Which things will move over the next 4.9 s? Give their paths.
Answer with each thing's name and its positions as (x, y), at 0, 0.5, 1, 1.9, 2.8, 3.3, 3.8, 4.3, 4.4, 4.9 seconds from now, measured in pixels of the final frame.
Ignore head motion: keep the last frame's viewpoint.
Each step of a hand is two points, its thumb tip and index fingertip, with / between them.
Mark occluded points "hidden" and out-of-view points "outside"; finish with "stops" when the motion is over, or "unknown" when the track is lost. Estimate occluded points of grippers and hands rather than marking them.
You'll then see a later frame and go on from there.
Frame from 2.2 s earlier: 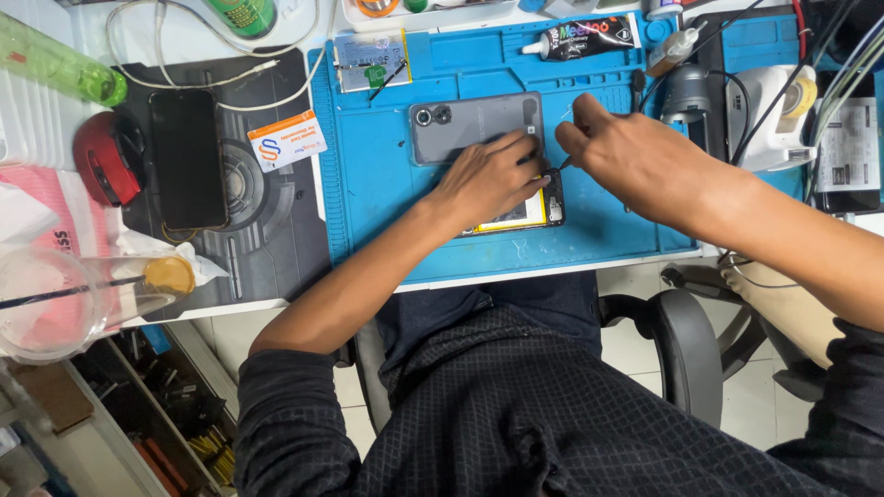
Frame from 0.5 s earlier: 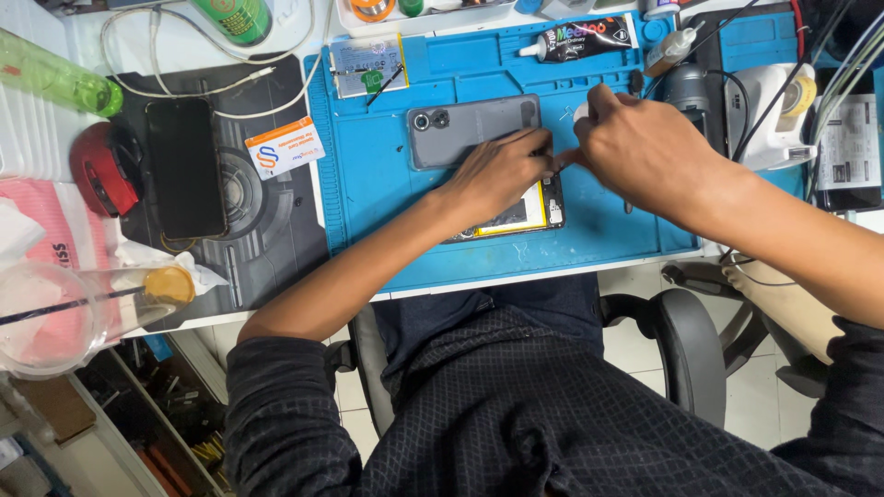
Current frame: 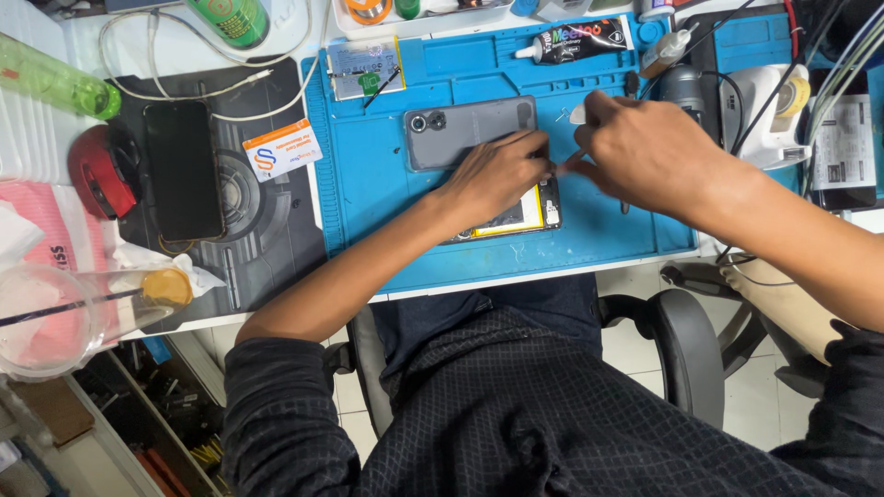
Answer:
left hand: (542, 179)/(548, 175) (547, 180)/(551, 174) (547, 181)/(551, 173) (544, 176)/(550, 173) (495, 127)/(494, 121) (486, 128)/(488, 120) (486, 131)/(482, 125) (500, 133)/(498, 122) (511, 142)/(513, 134) (533, 175)/(525, 155)
right hand: (571, 176)/(597, 143) (588, 167)/(583, 142) (594, 170)/(586, 140) (589, 161)/(575, 142) (578, 164)/(578, 145) (573, 165)/(574, 147) (568, 165)/(584, 147) (556, 157)/(581, 143) (571, 156)/(565, 134) (583, 164)/(585, 150)

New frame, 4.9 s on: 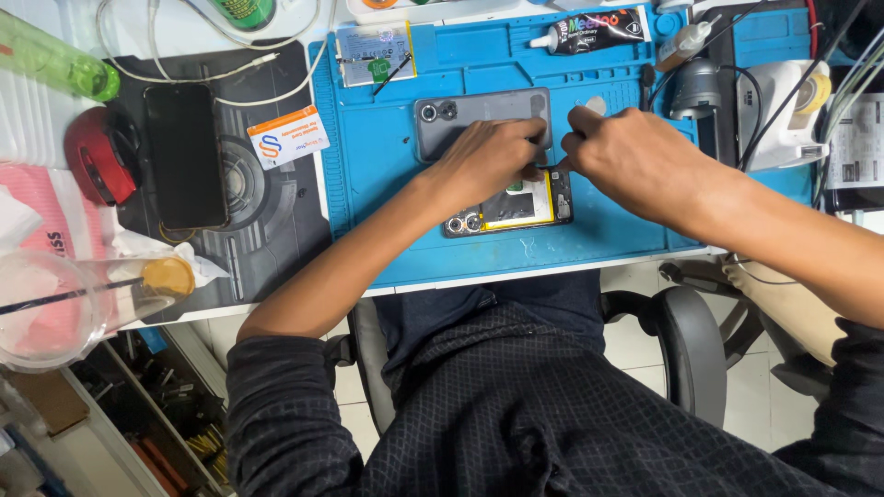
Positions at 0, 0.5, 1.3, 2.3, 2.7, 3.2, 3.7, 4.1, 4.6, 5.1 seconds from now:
thin precision screwdriver: (565, 160) (564, 155) (569, 149) (575, 142) (573, 144) (567, 153) (566, 155) (569, 153) (573, 148) (576, 151)
left hand: (536, 174)/(528, 153) (535, 176)/(538, 163) (538, 176)/(539, 167) (536, 177)/(533, 166) (537, 178)/(531, 166) (538, 179)/(535, 169) (544, 179)/(546, 163) (545, 179)/(547, 164) stops
right hand: (587, 163)/(589, 149) (584, 157)/(561, 134) (574, 158)/(574, 135) (568, 156)/(586, 128) (564, 157)/(590, 130) (569, 149)/(584, 128) (583, 159)/(573, 131) (582, 153)/(578, 130) (587, 160)/(590, 124) (583, 159)/(584, 141)

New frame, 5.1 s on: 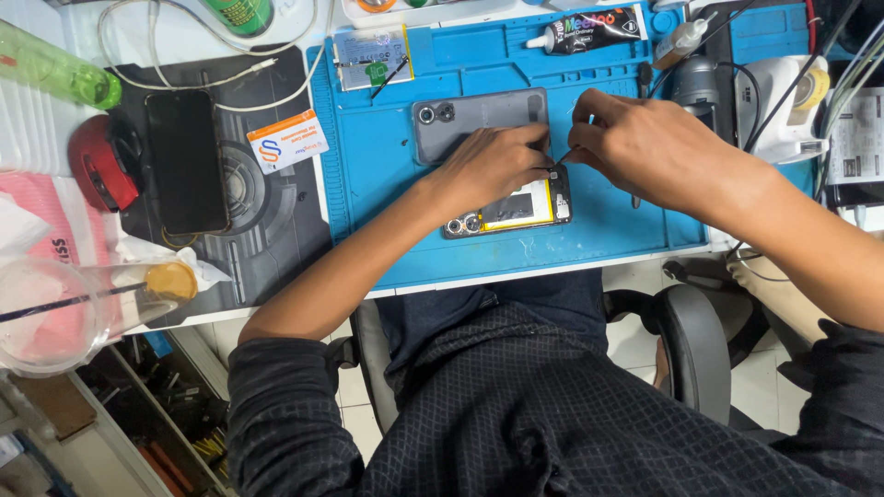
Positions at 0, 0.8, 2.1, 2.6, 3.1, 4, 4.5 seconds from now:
thin precision screwdriver: (572, 152) (579, 147) (574, 174) stops
left hand: (545, 181)/(550, 168) (533, 173)/(536, 165) (483, 126)/(493, 117) (509, 128)/(514, 120) (541, 186)/(549, 174) (544, 191)/(553, 181) (544, 192)/(554, 182)
right hand: (580, 160)/(580, 142) (590, 161)/(590, 137) (573, 187)/(588, 163) (580, 180)/(576, 166) (572, 178)/(598, 164) (575, 171)/(585, 147) (584, 173)/(578, 143)

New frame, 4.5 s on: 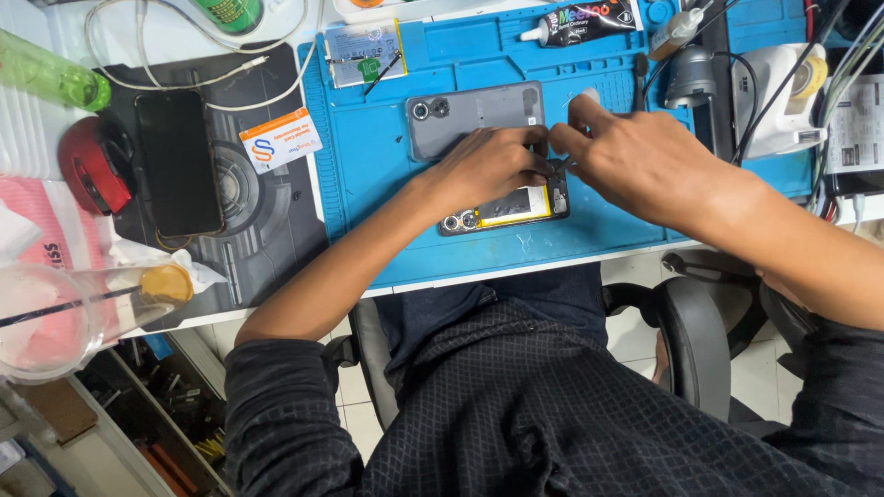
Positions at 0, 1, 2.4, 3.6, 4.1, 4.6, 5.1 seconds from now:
thin precision screwdriver: (568, 162) (567, 161) (595, 162) (560, 190) (563, 188) (566, 180) (558, 180)
left hand: (541, 185)/(550, 175) (541, 184)/(547, 177) (534, 170)/(539, 160) (480, 122)/(489, 111) (531, 168)/(530, 158) (533, 192)/(538, 178) (539, 194)/(543, 176)
right hand: (581, 166)/(574, 135) (569, 165)/(585, 142) (596, 179)/(598, 155) (595, 196)/(579, 177) (582, 188)/(583, 179) (567, 190)/(583, 171) (582, 180)/(564, 171)

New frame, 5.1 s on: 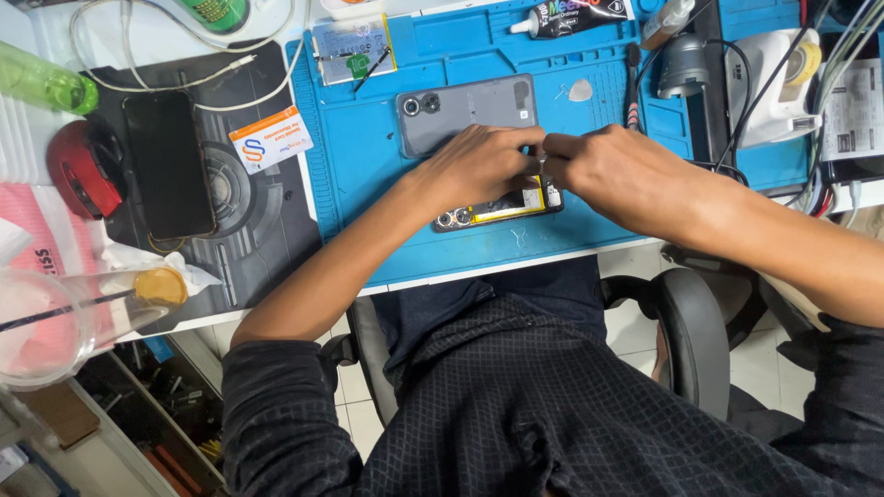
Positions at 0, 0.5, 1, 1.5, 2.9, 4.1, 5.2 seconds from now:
thin precision screwdriver: (551, 175) (558, 174) (559, 176) (566, 171) (564, 175) (562, 174) (570, 175)
left hand: (533, 190)/(537, 171) (532, 189)/(543, 177) (532, 188)/(541, 177) (534, 190)/(539, 180) (535, 196)/(542, 186) stops
right hand: (575, 175)/(557, 166) (569, 182)/(566, 154) (585, 177)/(572, 147) (569, 184)/(587, 146) (574, 183)/(574, 154) (577, 181)/(573, 159) (586, 184)/(580, 165)

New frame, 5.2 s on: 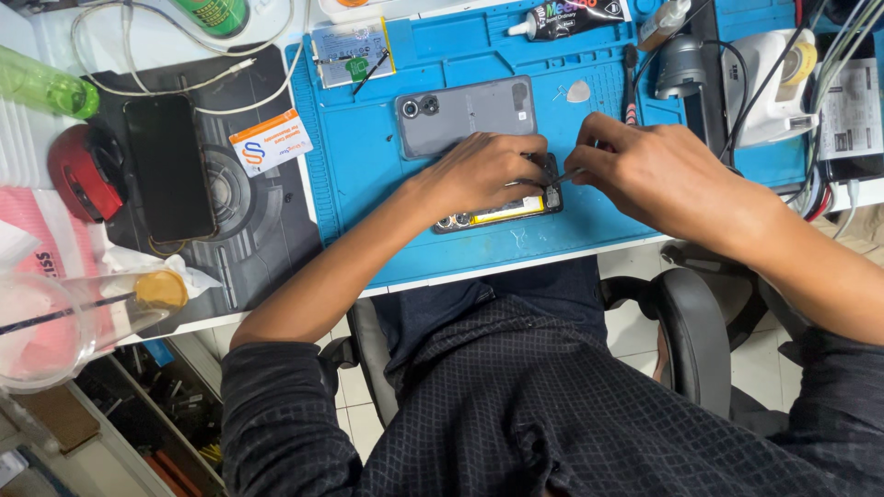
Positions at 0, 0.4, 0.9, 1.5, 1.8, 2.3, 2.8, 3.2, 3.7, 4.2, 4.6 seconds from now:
thin precision screwdriver: (569, 174) (570, 174) (572, 173) (597, 157) (594, 163) (580, 172) (577, 173) (553, 185) (559, 178) (565, 171) (556, 176)
left hand: (536, 197)/(544, 187) (537, 196)/(544, 188) (539, 196)/(544, 188) (539, 178)/(539, 170) (530, 169)/(533, 161) (540, 167)/(535, 159) (543, 190)/(549, 182) (536, 190)/(540, 181) stops
right hand: (585, 183)/(578, 164) (585, 183)/(577, 165) (586, 183)/(581, 162) (619, 175)/(607, 145) (609, 178)/(603, 154) (588, 185)/(583, 164) (587, 184)/(583, 163) (588, 194)/(573, 178) (572, 188)/(559, 160) (586, 177)/(577, 144) (594, 179)/(573, 153)

